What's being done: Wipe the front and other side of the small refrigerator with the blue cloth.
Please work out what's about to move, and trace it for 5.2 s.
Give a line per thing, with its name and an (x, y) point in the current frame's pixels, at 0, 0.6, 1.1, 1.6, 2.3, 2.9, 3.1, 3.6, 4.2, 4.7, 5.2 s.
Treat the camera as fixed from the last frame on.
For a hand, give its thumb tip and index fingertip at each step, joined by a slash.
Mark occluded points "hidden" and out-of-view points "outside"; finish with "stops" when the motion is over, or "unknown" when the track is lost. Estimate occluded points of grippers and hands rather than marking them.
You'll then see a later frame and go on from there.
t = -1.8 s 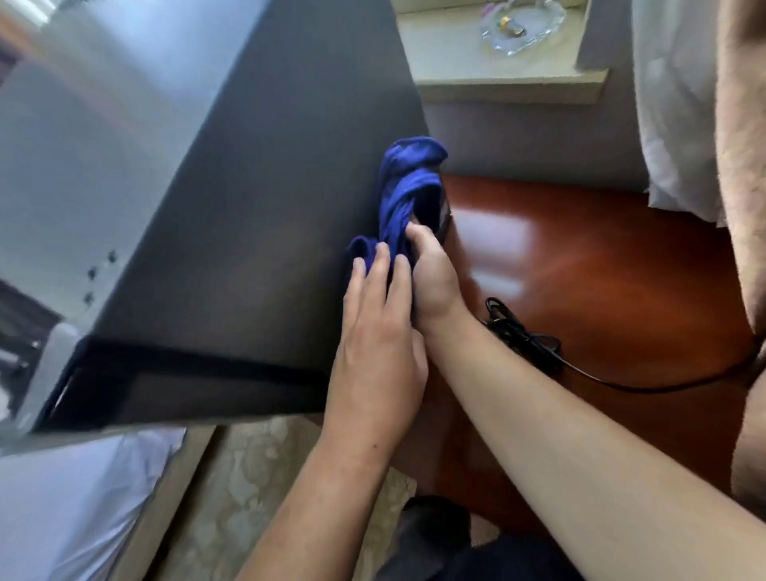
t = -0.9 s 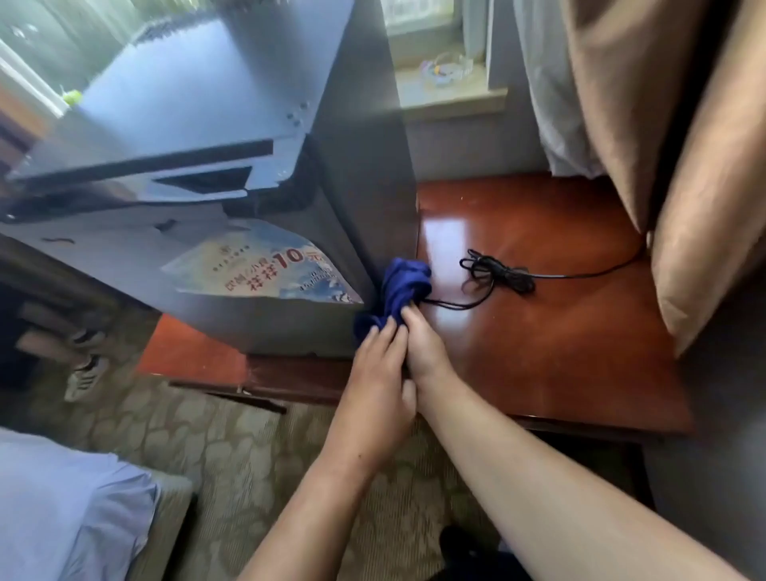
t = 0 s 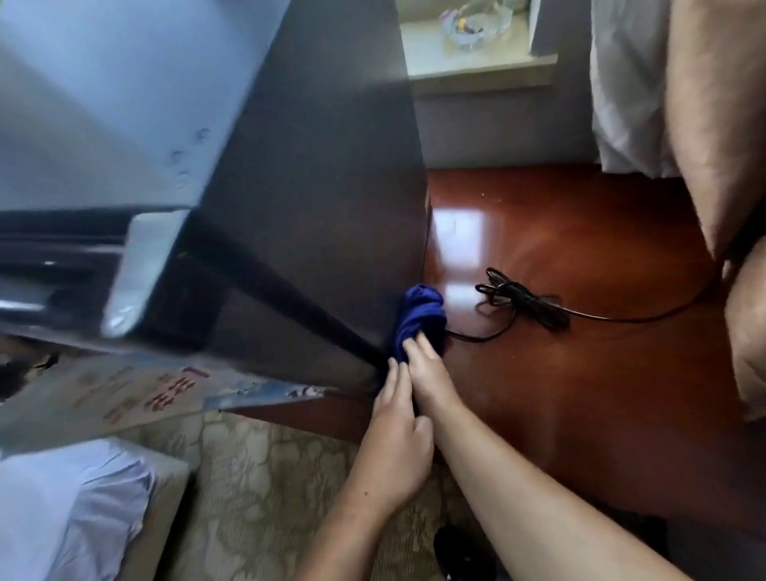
blue cloth: (420, 319) (428, 85) (436, 241) (448, 325) (359, 560) outside (240, 545) (248, 480) (276, 417) (149, 399) (48, 428)
left hand: (413, 411)/(397, 346) (440, 175)/(415, 125) (451, 286)/(440, 309) (474, 351)/(467, 344) outside/(348, 532) outside (185, 544)/(218, 459) (232, 429)/(258, 439) (229, 427)/(242, 412) (93, 422)/(113, 405) outside/(7, 412)
right hand: (403, 341)/(395, 323) (421, 125)/(419, 124) (425, 238)/(419, 237) (469, 327)/(466, 341) outside outside/(257, 557) (262, 549)/(269, 520) (257, 478)/(249, 471) (305, 419)/(326, 412) (185, 398)/(198, 388) (83, 449)/(100, 437)

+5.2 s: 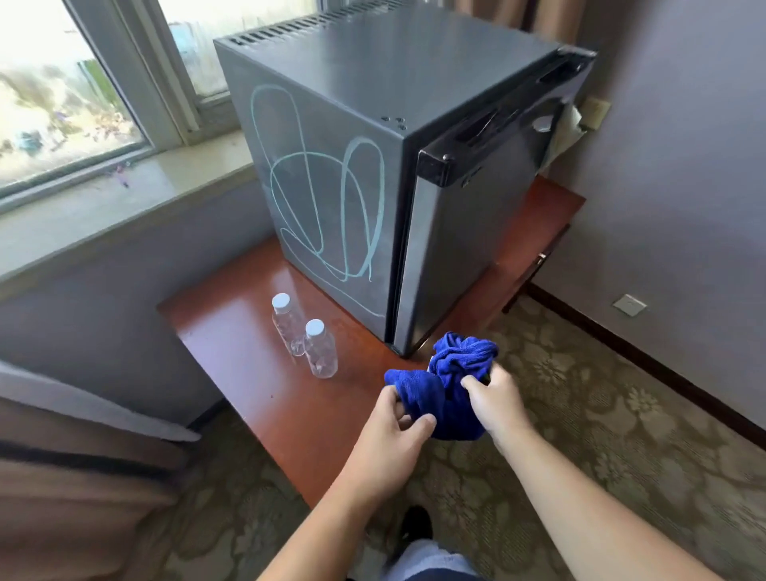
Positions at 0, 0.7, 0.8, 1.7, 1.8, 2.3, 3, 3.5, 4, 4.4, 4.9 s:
blue cloth: (445, 389) (486, 307) (480, 295) (416, 378) (401, 388) (386, 240) (280, 102) (217, 73) (390, 227) (313, 176) (223, 127)
left hand: (425, 419)/(423, 396) (471, 324)/(464, 313) (474, 314)/(464, 307) (413, 415)/(407, 367) (400, 431)/(393, 365) (387, 274)/(362, 190) (281, 144)/(266, 66) (227, 110)/(220, 57) (377, 252)/(404, 198) (315, 199)/(311, 152) (226, 150)/(224, 131)
right hand: (469, 383)/(464, 368) (501, 292)/(498, 291) (496, 284)/(496, 282) (424, 390)/(417, 377) (411, 400)/(402, 383) (405, 237)/(378, 240) (287, 116)/(263, 113) (204, 86)/(208, 107) (388, 239)/(391, 224) (314, 190)/(300, 173) (216, 125)/(218, 148)

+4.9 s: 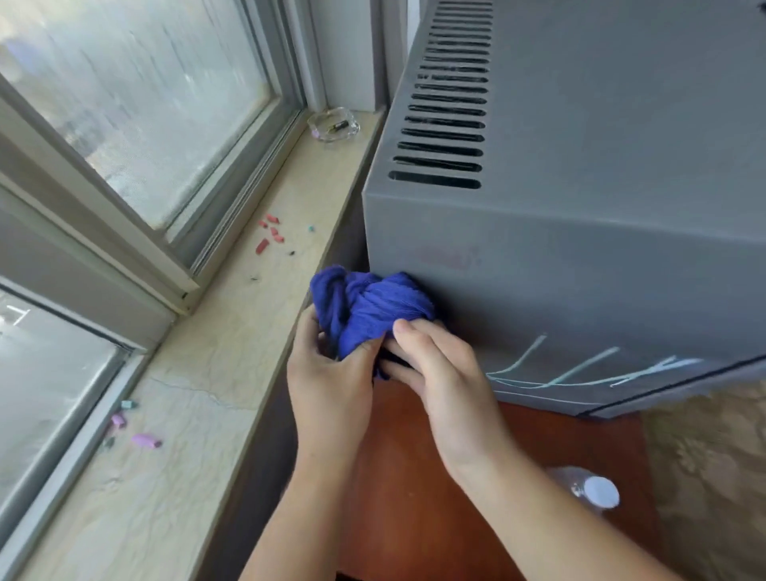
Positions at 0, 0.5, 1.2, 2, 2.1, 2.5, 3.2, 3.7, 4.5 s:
blue cloth: (369, 309) (684, 372) (676, 389) (438, 356) (508, 366) (672, 407) (630, 424) (568, 406) (408, 365)
left hand: (378, 336)/(363, 311) (679, 394)/(650, 393) (637, 400)/(607, 387) (438, 373)/(426, 357) (500, 384)/(488, 368) (651, 418)/(628, 404) (635, 454)/(616, 412) (576, 416)/(567, 422) (409, 380)/(415, 365)
right hand: (401, 326)/(381, 347) (740, 390)/(707, 378) (677, 388)/(696, 442) (460, 389)/(445, 361) (530, 401)/(510, 376) (730, 441)/(713, 438) (651, 421)/(617, 398) (587, 402)/(554, 397) (423, 360)/(408, 372)

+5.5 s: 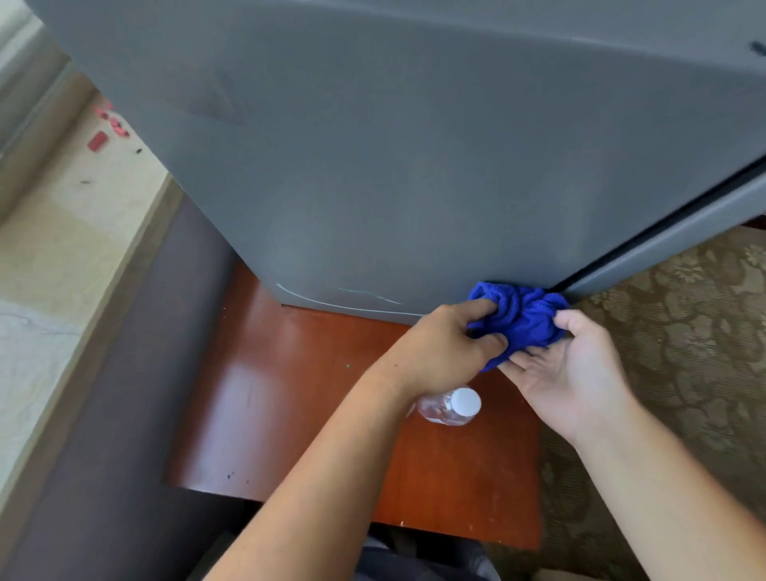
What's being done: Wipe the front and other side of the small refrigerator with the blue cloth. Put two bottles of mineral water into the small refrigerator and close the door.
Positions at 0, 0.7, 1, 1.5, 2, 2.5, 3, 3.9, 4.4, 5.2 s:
blue cloth: (521, 316) (305, 301) (272, 297) (431, 333) (476, 345) (298, 319) (299, 316) (505, 365) (481, 375) (481, 375)
clear water bottle with white cap: (449, 406) (449, 406) (449, 406) (449, 406) (449, 406) (449, 406) (449, 406) (449, 406) (449, 406) (485, 470)
left hand: (500, 336)/(496, 332) (278, 304)/(289, 294) (265, 309)/(272, 297) (416, 340)/(414, 344) (437, 348)/(447, 343) (277, 343)/(291, 306) (301, 349)/(298, 337) (490, 353)/(496, 356) (457, 368)/(473, 346) (514, 486)/(485, 451)
right hand: (545, 316)/(508, 306) (308, 294)/(294, 295) (282, 299)/(269, 298) (449, 326)/(431, 321) (492, 337)/(478, 333) (296, 311)/(288, 302) (310, 313)/(304, 308) (536, 368)/(530, 365) (540, 381)/(565, 351) (502, 452)/(509, 403)

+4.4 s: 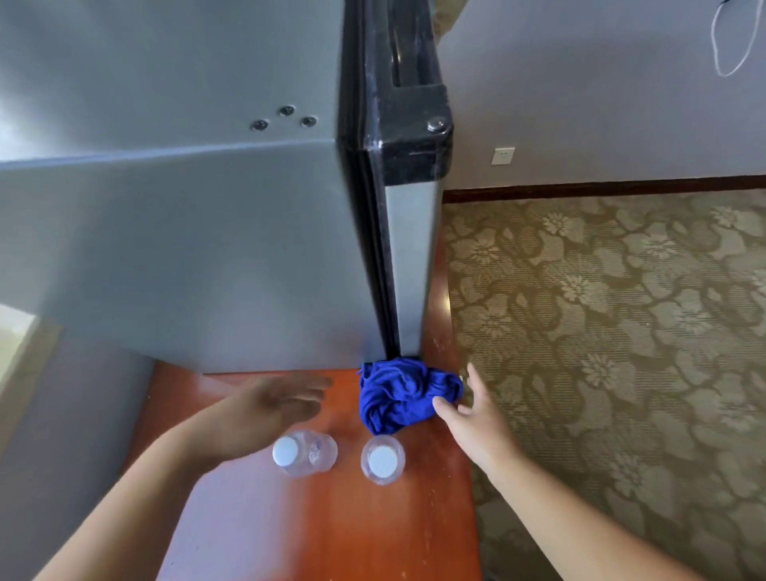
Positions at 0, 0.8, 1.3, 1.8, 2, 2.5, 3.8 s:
clear water bottle with white cap: (305, 453) (312, 450) (291, 495) (293, 496) (288, 487) (385, 461) (521, 340)
clear water bottle with white cap: (383, 459) (371, 498) (348, 489) (372, 476) (446, 441) (610, 323) outside
mini refrigerator door: (413, 192) (413, 192) (413, 192) (413, 192) (413, 192) (413, 192) (492, 105)
left hand: (315, 409)/(334, 383) (381, 523)/(365, 488) (338, 482)/(340, 462) (325, 556)/(334, 498) (338, 557)/(357, 492) (401, 430)/(389, 405) (544, 201)/(500, 184)
right hand: (430, 402)/(464, 366) (394, 485)/(402, 432) (360, 532)/(371, 451) (370, 517)/(372, 459) (448, 479)/(431, 423) (583, 344)/(540, 268) outside/(758, 103)

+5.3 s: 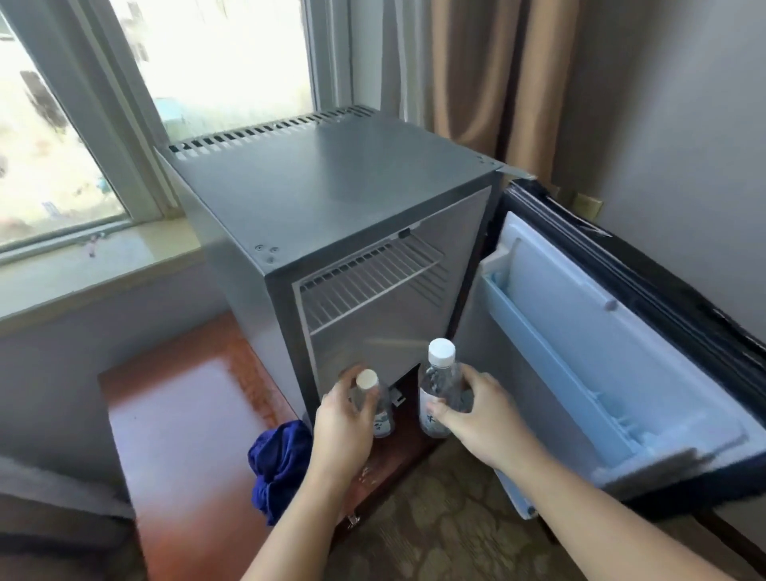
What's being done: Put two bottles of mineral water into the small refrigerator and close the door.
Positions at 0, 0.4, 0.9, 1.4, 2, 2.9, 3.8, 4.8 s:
clear water bottle with white cap: (375, 405) (365, 361) (340, 314) (332, 310) (326, 346) (336, 379) (345, 355) (324, 319)
clear water bottle with white cap: (439, 389) (410, 350) (376, 302) (362, 304) (355, 315) stops
left hand: (374, 382)/(368, 362) (373, 353)/(372, 336) (343, 310)/(334, 306) (336, 313)/(321, 305) (358, 361)/(329, 352) (374, 423)/(350, 395) (354, 346)/(343, 331) (339, 310)/(314, 306)
right hand: (426, 400)/(434, 367) (396, 357)/(406, 342) (360, 317)/(372, 312) (353, 328)/(352, 319) (392, 335)/(396, 317) (461, 404)/(450, 386) (443, 382)/(434, 365) (443, 367)/(436, 354)

